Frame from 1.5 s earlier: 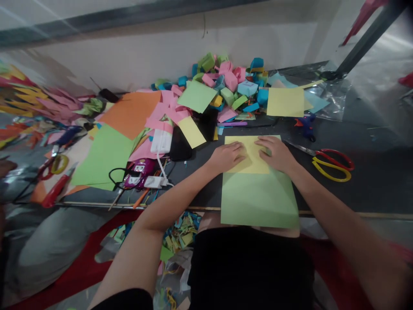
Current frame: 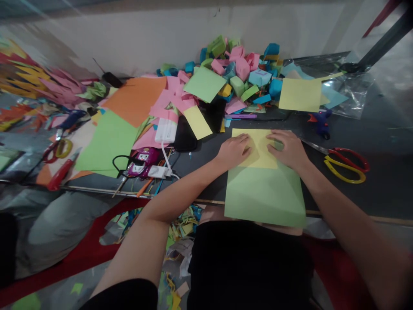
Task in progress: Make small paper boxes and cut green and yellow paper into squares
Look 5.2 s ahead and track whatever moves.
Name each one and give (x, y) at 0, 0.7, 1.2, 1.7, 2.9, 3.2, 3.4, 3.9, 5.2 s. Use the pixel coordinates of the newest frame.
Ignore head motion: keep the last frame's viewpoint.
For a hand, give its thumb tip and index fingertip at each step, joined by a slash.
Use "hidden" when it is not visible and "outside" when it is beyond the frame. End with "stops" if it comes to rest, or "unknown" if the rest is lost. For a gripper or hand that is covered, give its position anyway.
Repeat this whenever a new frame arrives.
right hand: (267, 145)/(265, 138) (269, 147)/(265, 140) (269, 147)/(263, 138) (269, 148)/(263, 137) (269, 150)/(263, 131) stops

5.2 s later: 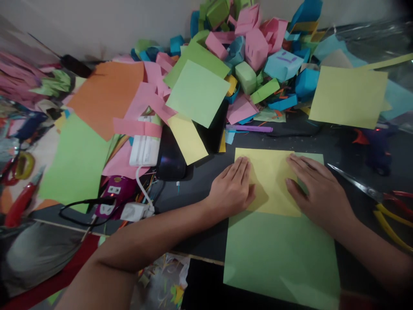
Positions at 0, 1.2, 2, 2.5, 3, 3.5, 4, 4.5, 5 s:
large light green paper sheet: (280, 220) (280, 220) (280, 220) (280, 220) (279, 215) (271, 210) (280, 211) (266, 206) (264, 203)
left hand: (253, 184)/(250, 163) (250, 182)/(251, 162) (259, 190)/(275, 175) (266, 195)/(276, 174) (266, 192)/(276, 172) (267, 192)/(277, 173) (264, 191)/(276, 175) (263, 189)/(273, 171) (266, 190)/(275, 162)
right hand: (288, 180)/(284, 154) (286, 173)/(297, 145) (283, 174)/(281, 159) (331, 252)/(345, 263) (353, 300)/(354, 284) (317, 203)/(308, 196) (310, 198)/(303, 161) (290, 200)/(286, 164) (274, 196)/(279, 161)

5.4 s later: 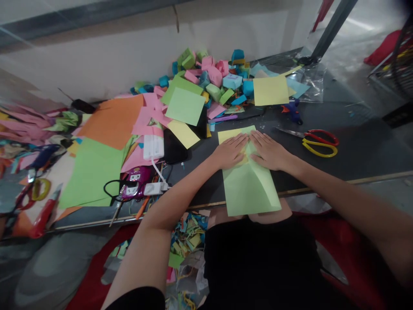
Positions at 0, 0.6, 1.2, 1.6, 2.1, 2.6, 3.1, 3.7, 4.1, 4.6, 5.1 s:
large light green paper sheet: (248, 168) (247, 168) (247, 168) (247, 168) (247, 169) (246, 168) (247, 167) (241, 158) stops
small yellow paper square: (240, 147) (240, 147) (240, 147) (240, 147) (240, 147) (240, 147) (240, 147) (234, 139) stops
left hand: (245, 154)/(248, 138) (246, 150)/(249, 139) (246, 150)/(250, 139) (246, 150)/(249, 139) (243, 148)/(245, 138) (242, 148)/(246, 137) (240, 148)/(247, 137) (238, 139)/(243, 130) (236, 143)/(231, 129) (236, 143)/(230, 130) (254, 150)/(246, 132)
right hand: (249, 155)/(247, 135) (246, 153)/(247, 135) (259, 136)/(251, 121) (251, 141)/(250, 121) (244, 146)/(247, 131) (239, 165)/(243, 144) (246, 171)/(235, 160) (241, 133)/(238, 122) stops

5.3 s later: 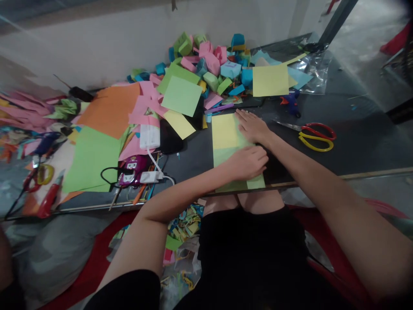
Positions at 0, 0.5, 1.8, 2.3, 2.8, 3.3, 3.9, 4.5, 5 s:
left hand: (264, 166)/(264, 159) (257, 184)/(268, 170) (231, 130)/(235, 118) (235, 137)/(236, 120) (240, 151)/(237, 122) (241, 150)/(237, 119) (240, 155)/(237, 120) (242, 150)/(239, 121) (241, 150)/(240, 122)
right hand: (238, 126)/(234, 113) (237, 125)/(233, 113) (238, 128)/(237, 115) (236, 127)/(237, 112) (235, 135)/(237, 118) (235, 138)/(236, 123) (244, 128)/(247, 115) (243, 140)/(243, 125) (238, 160)/(236, 139)

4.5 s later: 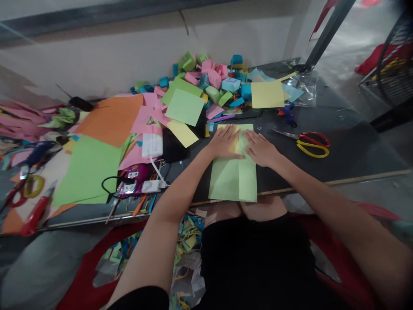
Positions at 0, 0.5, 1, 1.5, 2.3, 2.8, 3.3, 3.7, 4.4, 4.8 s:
large light green paper sheet: (235, 162) (235, 162) (235, 162) (240, 157) (238, 157) (240, 157) (239, 159) (241, 157) (244, 167) (242, 168)
left hand: (245, 158)/(240, 130) (243, 158)/(242, 131) (245, 158)/(241, 131) (245, 149)/(234, 126) (247, 149)/(234, 126) (244, 149)/(232, 126) (244, 152)/(233, 126) (246, 153)/(234, 127) (240, 154)/(236, 132) (233, 153)/(228, 127)
right hand: (245, 148)/(244, 134) (242, 167)/(238, 148) (224, 199)/(231, 170) (246, 133)/(239, 129) (244, 181)/(241, 163) (233, 130)/(227, 118) (246, 155)/(243, 141) (278, 189)/(268, 167) (245, 142)/(241, 129) (246, 143)/(244, 129)

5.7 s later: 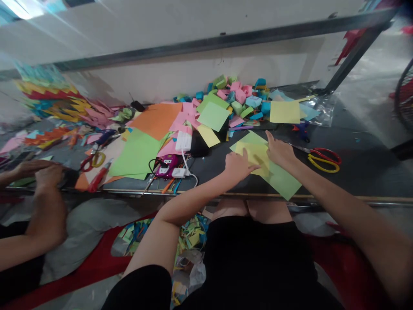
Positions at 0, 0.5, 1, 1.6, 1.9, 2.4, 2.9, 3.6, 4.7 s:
large light green paper sheet: (268, 164) (271, 162) (274, 170) (261, 175) (260, 173) (254, 169) (250, 159) (253, 156) (256, 154)
small yellow paper square: (252, 160) (251, 160) (248, 165) (246, 165) (242, 163) (241, 163) (239, 169) (243, 169) (249, 172)
left hand: (258, 165)/(244, 153) (246, 171)/(247, 157) (244, 179)/(251, 161) (239, 182)/(239, 170) (241, 174)/(243, 160) (242, 167)/(242, 159) (239, 185)/(247, 172) (251, 187)/(259, 173) (246, 180)/(250, 164)
right hand: (269, 149)/(267, 132) (269, 141)/(269, 138) (277, 145)/(278, 144) (265, 148)/(258, 144) (262, 153)/(255, 145) (256, 153)/(249, 144) (252, 148)/(248, 138) (254, 143)/(252, 132) (254, 144)/(253, 133)

